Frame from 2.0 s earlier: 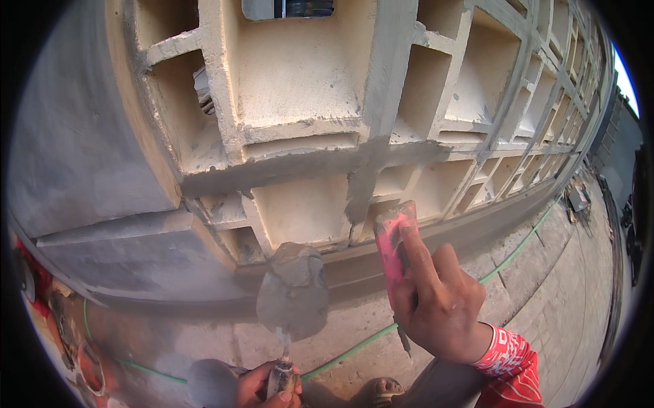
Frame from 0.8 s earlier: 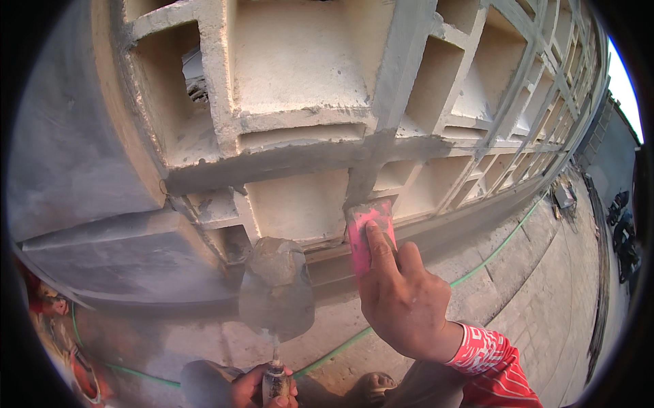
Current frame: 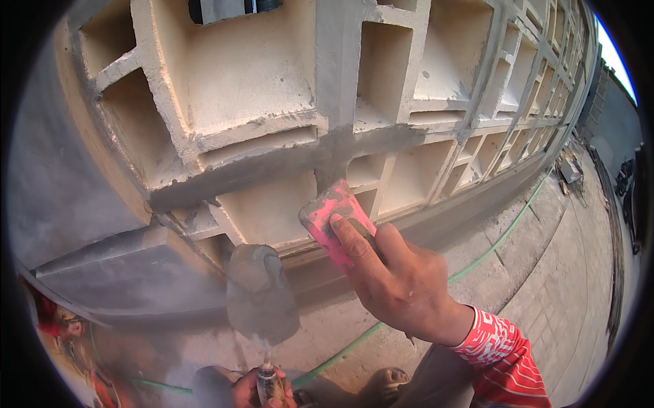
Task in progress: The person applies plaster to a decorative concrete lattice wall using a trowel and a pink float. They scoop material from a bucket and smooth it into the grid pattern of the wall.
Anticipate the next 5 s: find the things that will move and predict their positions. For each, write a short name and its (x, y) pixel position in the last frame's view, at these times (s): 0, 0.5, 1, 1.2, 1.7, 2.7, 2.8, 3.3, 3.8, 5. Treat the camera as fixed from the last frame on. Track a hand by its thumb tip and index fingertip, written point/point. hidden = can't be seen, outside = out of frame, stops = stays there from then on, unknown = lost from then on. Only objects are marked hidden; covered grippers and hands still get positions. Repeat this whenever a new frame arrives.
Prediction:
metal trowel with wooden handle: (264, 318) (261, 318) (258, 316) (262, 317) (262, 316) (294, 321) (294, 320) (292, 320) (313, 331) (305, 328)
pink plastering float: (340, 226) (333, 237) (341, 226) (346, 237) (349, 222) (358, 325) (353, 322) (353, 360) (435, 230) (363, 211)
left hand: (277, 401)/(279, 374) (279, 393)/(275, 370) (276, 392)/(273, 370) (276, 400)/(276, 378) (278, 397)/(273, 365) (309, 391)/(308, 365) (310, 388)/(308, 362) (311, 387)/(306, 363) (315, 397)/(324, 383) (309, 394)/(316, 376)
right hand: (361, 263)/(341, 221) (354, 266)/(321, 233) (371, 255)/(342, 221) (368, 256)/(344, 225) (377, 249)/(352, 218) (375, 316)/(360, 301) (365, 318)/(354, 303) (353, 347)/(337, 347) (443, 241)/(427, 211) (379, 224)/(367, 194)

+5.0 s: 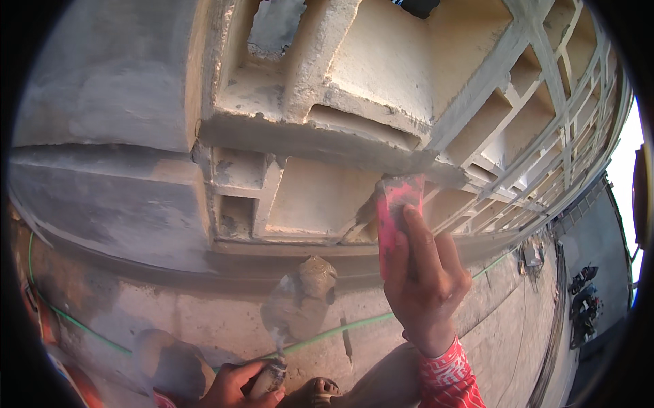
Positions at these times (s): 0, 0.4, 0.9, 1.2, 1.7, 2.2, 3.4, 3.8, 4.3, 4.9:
pink plastering float: (401, 226) (390, 275) (391, 223) (417, 233) (414, 220) (403, 209) (410, 207) (413, 206) (454, 248) (379, 312)
left hand: (284, 393)/(289, 375) (280, 390)/(283, 381) (283, 394)/(288, 374) (280, 394)/(286, 375) (279, 392)/(283, 381) (280, 393)/(282, 381) (279, 397)/(283, 373) (272, 393)/(265, 382) (270, 390)/(264, 374) (290, 394)/(289, 368)
right hand: (409, 243)/(412, 213) (401, 280)/(403, 253) (389, 232)/(402, 204) (419, 242)/(429, 214) (415, 233)/(424, 203) (412, 227)/(418, 196) (406, 229)/(416, 194) (406, 234)/(421, 201) (452, 279)/(473, 246) (391, 293)/(383, 291)

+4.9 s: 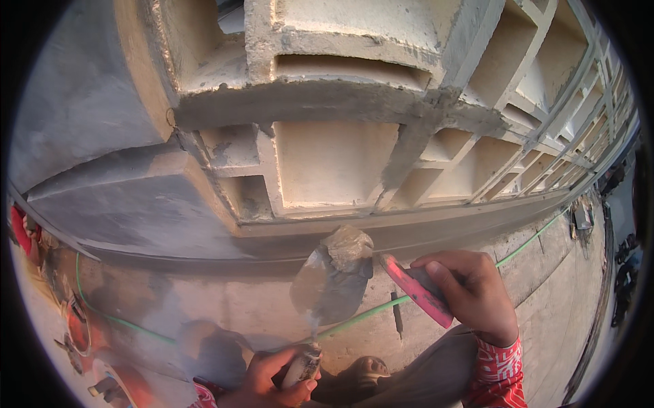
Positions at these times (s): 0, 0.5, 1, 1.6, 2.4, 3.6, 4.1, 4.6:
metal trowel with wooden handle: (322, 303) (318, 301) (337, 313) (324, 311) (318, 307) (323, 305) (330, 311) (338, 318)
pink plastering float: (417, 291) (381, 304) (489, 247) (451, 158) (459, 179) (447, 161) hidden hidden
left hand: (317, 381)/(321, 353) (316, 373)/(320, 346) (319, 392)/(328, 374) (310, 389)/(316, 376) (301, 382)/(306, 373) (307, 381)/(312, 368) (334, 366)/(331, 345) (326, 368)/(325, 358)
right hand: (429, 269)/(421, 266) (393, 303)/(388, 295) (511, 236)/(480, 221) (460, 174)/(478, 149) (460, 194)/(470, 161) (450, 186)/(462, 151) unknown

